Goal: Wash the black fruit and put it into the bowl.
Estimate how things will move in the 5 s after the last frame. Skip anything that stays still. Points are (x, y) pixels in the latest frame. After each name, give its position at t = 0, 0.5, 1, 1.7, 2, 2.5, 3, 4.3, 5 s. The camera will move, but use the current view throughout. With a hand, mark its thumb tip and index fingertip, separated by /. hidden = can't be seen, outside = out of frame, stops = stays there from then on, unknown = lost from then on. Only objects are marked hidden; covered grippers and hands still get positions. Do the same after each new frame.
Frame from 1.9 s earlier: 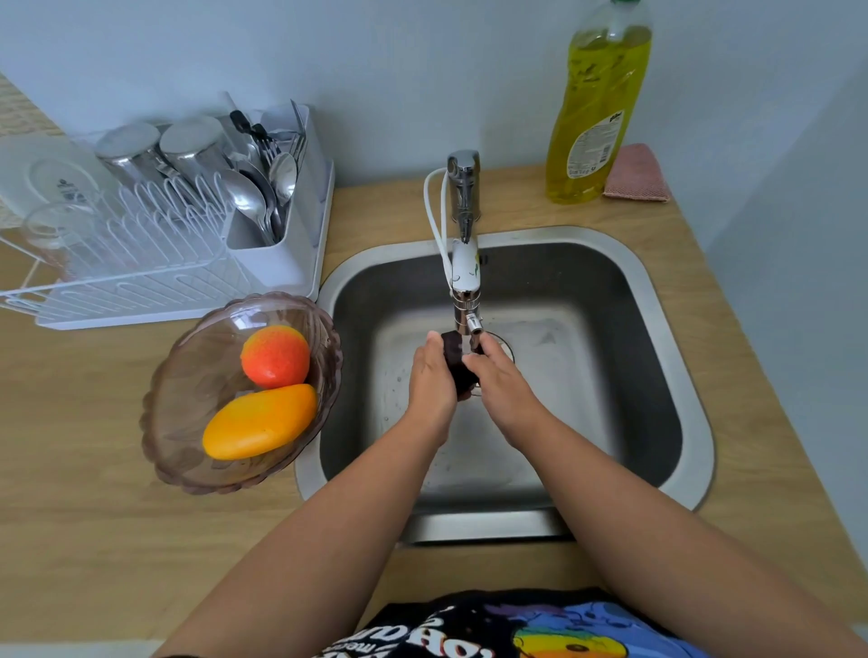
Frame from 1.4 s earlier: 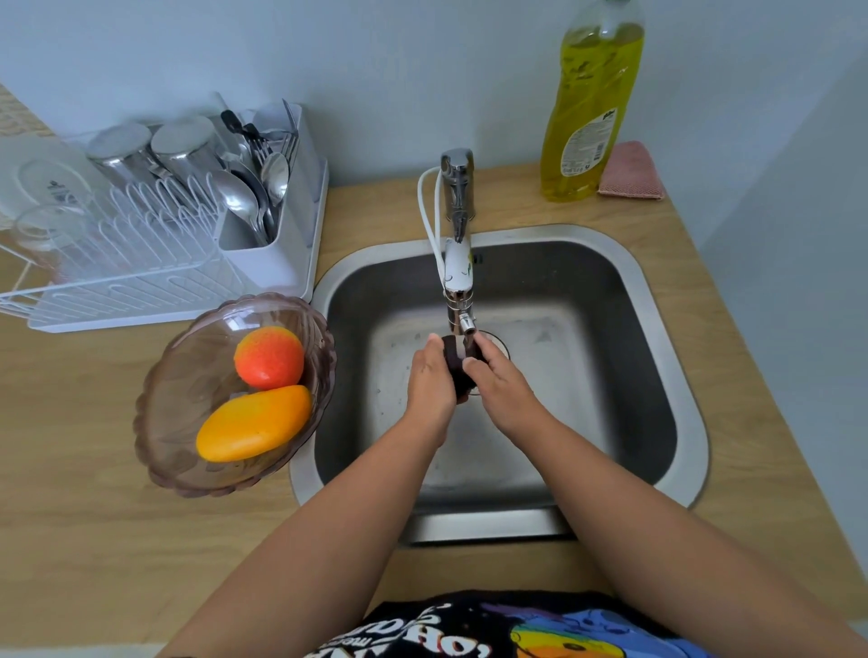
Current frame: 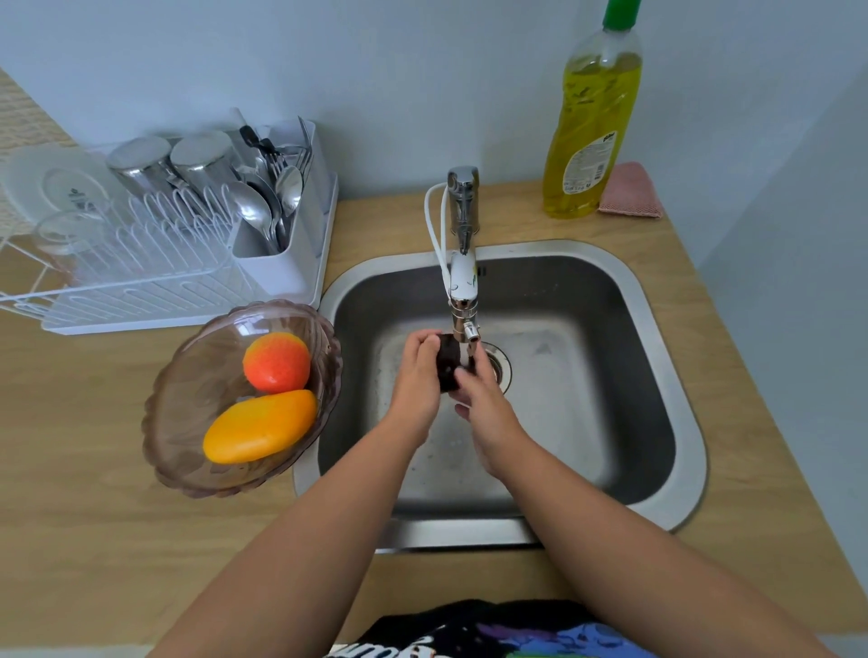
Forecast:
dark purple round fruit: (453, 361) (457, 398) (467, 382) (460, 374) (472, 377) (458, 369) (447, 400) (397, 390) (349, 361)
left hand: (437, 338)/(453, 339) (443, 372)/(444, 380) (454, 358)/(461, 344) (446, 346)/(473, 347) (466, 363)/(474, 348) (446, 337)/(463, 342) (448, 385)/(448, 351) (398, 413)/(362, 366) (324, 385)/(315, 357)
right hand: (456, 368)/(462, 336) (451, 373)/(446, 362) (477, 355)/(458, 349) (455, 364)/(450, 341) (480, 343)/(455, 348) (447, 360)/(455, 331) (476, 375)/(458, 390) (425, 369)/(414, 377) (389, 344)/(376, 340)

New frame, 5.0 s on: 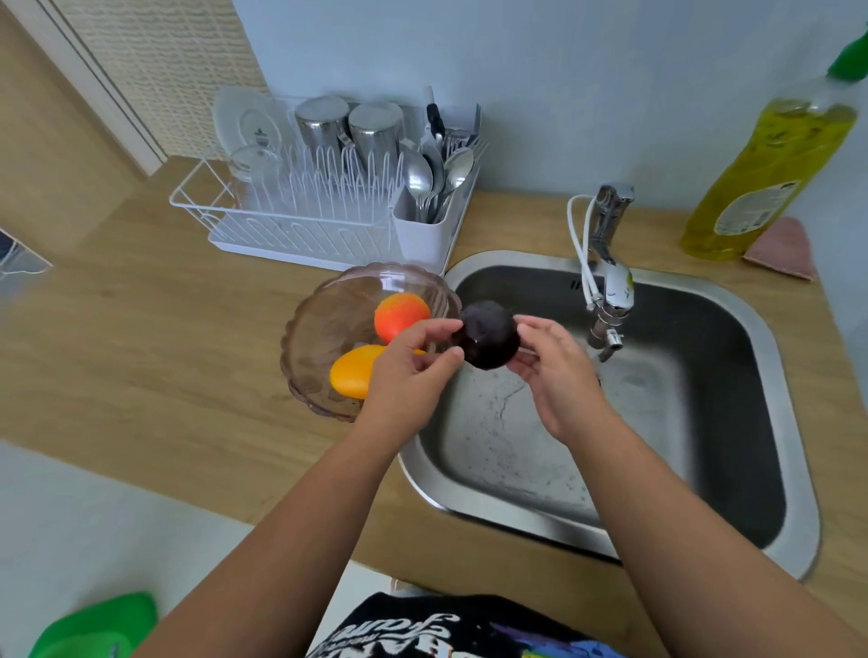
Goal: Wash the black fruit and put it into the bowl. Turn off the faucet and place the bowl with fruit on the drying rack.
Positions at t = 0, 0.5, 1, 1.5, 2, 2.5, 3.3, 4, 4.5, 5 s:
dark purple round fruit: (486, 335) (342, 305) (341, 330) (354, 330) (354, 330) (354, 330) (354, 330) (354, 330) (354, 330) (316, 316)
scalloped tinted glass bowl: (369, 339) (369, 339) (369, 339) (369, 339) (369, 339) (369, 339) (369, 339) (369, 339) (372, 345) (339, 329)
left hand: (458, 350)/(461, 322) (341, 322)/(318, 307) (346, 338)/(329, 321) (357, 288)/(358, 273) (585, 281)/(583, 257) (620, 290)/(615, 250) (616, 291)/(614, 251) (366, 265)/(362, 238) (297, 307)/(311, 291) (256, 294)/(275, 270)
right hand: (520, 330)/(510, 323) (368, 300)/(354, 280) (357, 312)/(343, 303) (433, 293)/(422, 277) (662, 240)/(645, 225) (646, 197)/(640, 179) (651, 245)/(615, 204) (478, 267)/(471, 244) (452, 334)/(463, 305) (438, 309)/(447, 287)

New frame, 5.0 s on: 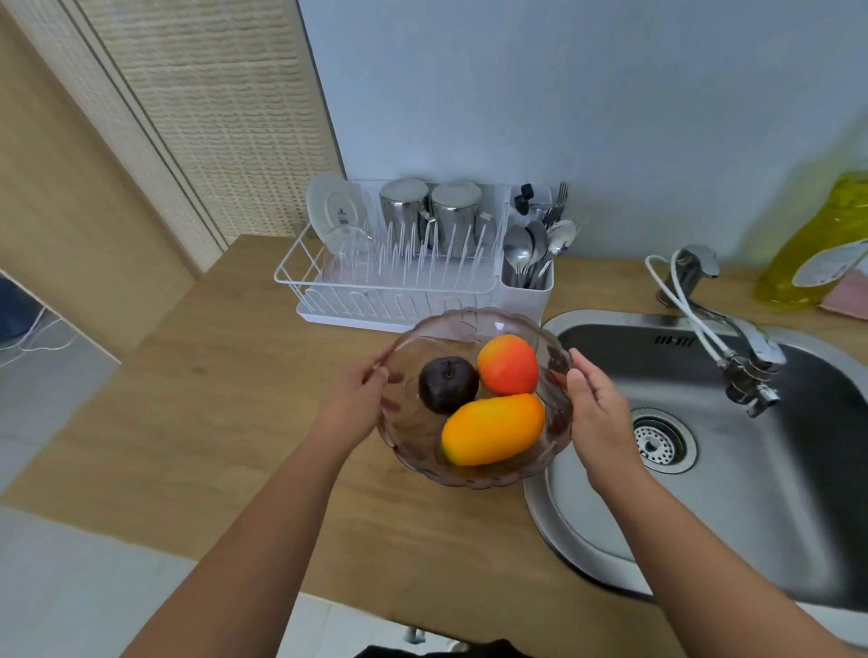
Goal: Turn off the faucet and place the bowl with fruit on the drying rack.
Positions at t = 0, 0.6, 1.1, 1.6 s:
dark purple round fruit: (448, 384) (364, 248) (387, 233) (397, 239)
scalloped tinted glass bowl: (476, 396) (387, 246) (408, 226) (416, 232)
left hand: (378, 365)/(390, 340) (291, 254)/(295, 227) (340, 250)/(332, 226) (354, 254)/(347, 235)
right hand: (573, 372)/(570, 349) (471, 272)/(472, 239) (484, 241)/(502, 230) (484, 252)/(504, 231)

